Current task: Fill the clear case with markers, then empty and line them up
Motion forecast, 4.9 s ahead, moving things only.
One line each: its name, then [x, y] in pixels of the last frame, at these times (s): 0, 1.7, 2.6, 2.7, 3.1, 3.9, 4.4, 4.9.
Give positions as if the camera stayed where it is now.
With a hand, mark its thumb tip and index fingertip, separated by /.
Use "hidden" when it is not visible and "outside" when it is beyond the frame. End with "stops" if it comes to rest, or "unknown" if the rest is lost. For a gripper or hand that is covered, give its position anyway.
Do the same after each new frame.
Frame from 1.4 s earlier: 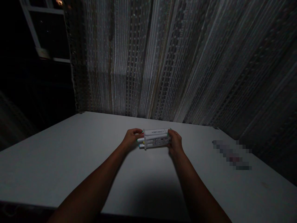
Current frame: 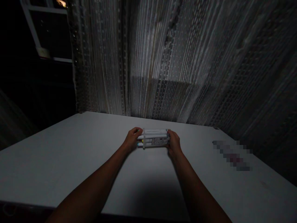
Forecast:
clear plastic marker case: [155, 138] [157, 137] [156, 138] [156, 138] [156, 138] [156, 137] [156, 137] [149, 136]
left hand: [144, 130]/[142, 131] [144, 132]/[144, 128] [144, 131]/[144, 129] [144, 130]/[143, 129] [143, 131]/[143, 129] [143, 133]/[143, 128] [143, 130]/[142, 127] [136, 124]/[136, 121]
right hand: [167, 130]/[168, 131] [170, 130]/[169, 131] [169, 130]/[169, 131] [169, 130]/[169, 131] [168, 130]/[169, 131] [169, 130]/[169, 131] [169, 130]/[168, 130] [160, 131]/[159, 132]

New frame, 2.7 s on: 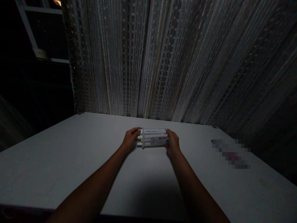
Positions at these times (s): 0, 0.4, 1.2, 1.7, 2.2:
clear plastic marker case: [155, 138] [155, 138] [155, 137] [155, 137] [148, 136]
left hand: [142, 130]/[142, 129] [142, 130]/[142, 129] [141, 133]/[142, 127] [142, 130]/[141, 127] [135, 124]/[135, 121]
right hand: [167, 129]/[167, 130] [167, 129]/[167, 130] [167, 129]/[167, 130] [167, 129]/[167, 130] [158, 131]/[158, 132]

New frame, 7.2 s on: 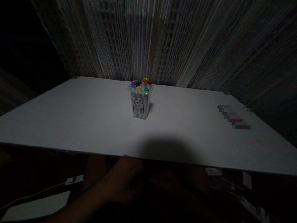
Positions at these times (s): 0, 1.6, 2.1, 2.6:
clear plastic marker case: [141, 102] [141, 112] [139, 110] [141, 109]
white marker with green ends: [147, 90] [147, 104] [145, 100] [145, 99]
right hand: [148, 178]/[148, 174] [147, 123]/[148, 106] [146, 121]/[148, 106] [146, 120]/[147, 107]

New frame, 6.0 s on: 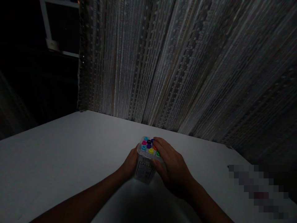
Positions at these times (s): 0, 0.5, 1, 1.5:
clear plastic marker case: [147, 162] [148, 162] [145, 158] [152, 149]
white marker with green ends: [158, 154] [159, 154] [144, 145] hidden
white marker with pink ends: [144, 143] [145, 143] [130, 146] hidden
white marker with orange ends: [155, 149] [156, 148] [141, 142] hidden
white marker with purple ends: [149, 146] [150, 146] [135, 146] hidden
white marker with black ends: [149, 142] [149, 142] [134, 142] hidden
white marker with dark blue ends: [152, 141] [153, 141] [137, 138] hidden
right hand: [153, 160]/[151, 142] [153, 165]/[149, 135] [151, 175]/[152, 157] [154, 133]/[155, 121]

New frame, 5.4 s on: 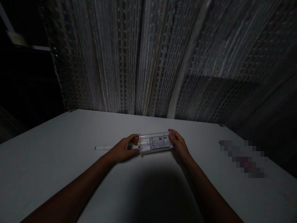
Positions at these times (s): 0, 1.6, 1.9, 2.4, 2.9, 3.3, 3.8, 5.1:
clear plastic marker case: [156, 143] [156, 144] [156, 140] [150, 134] [153, 144] [154, 146] [152, 148] [175, 142]
white marker with light blue ends: hidden [127, 160] [121, 167] [121, 167] [139, 172] [154, 176] [153, 141] [172, 140]
right hand: [169, 133]/[168, 131] [167, 136]/[168, 133] [166, 134]/[167, 133] [157, 122]/[159, 124] [148, 193]/[148, 172] [157, 184]/[154, 184] [154, 159]/[151, 138] [183, 144]/[175, 134]

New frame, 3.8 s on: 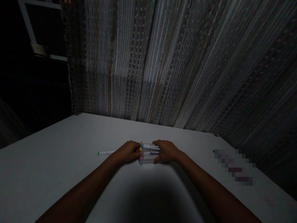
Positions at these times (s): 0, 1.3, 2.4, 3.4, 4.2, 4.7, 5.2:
clear plastic marker case: [153, 154] [174, 149] [202, 166] [185, 147] stops
white marker with green ends: [110, 152] [110, 152] [91, 156] [121, 153] [125, 167] [120, 168] [121, 167]
white marker with light blue ends: [154, 147] [171, 147] [196, 154] [189, 151] [154, 151] [159, 153] [156, 153]
white marker with red ends: hidden hidden [119, 145] [122, 141] [129, 147] [137, 144] hidden
white marker with pink ends: hidden hidden [157, 171] [157, 171] [151, 171] [150, 171] [149, 174]
white marker with light blue ends: hidden hidden [167, 176] [167, 176] [160, 170] [160, 171] [160, 173]
white marker with purple ends: hidden hidden [130, 165] [143, 159] [139, 159] hidden hidden
white marker with black ends: hidden hidden [161, 161] [161, 161] [155, 156] [155, 158] hidden
left hand: [142, 154]/[139, 155] [133, 164]/[134, 161] [120, 171]/[119, 156] [141, 181]/[142, 162] [133, 151]/[130, 144] [145, 152]/[141, 142] [147, 153]/[144, 144]
right hand: [155, 163]/[153, 145] [180, 151]/[174, 142] [197, 163]/[202, 158] [183, 151]/[193, 143] [153, 151]/[158, 150] [152, 149]/[156, 147] [154, 154]/[154, 151]

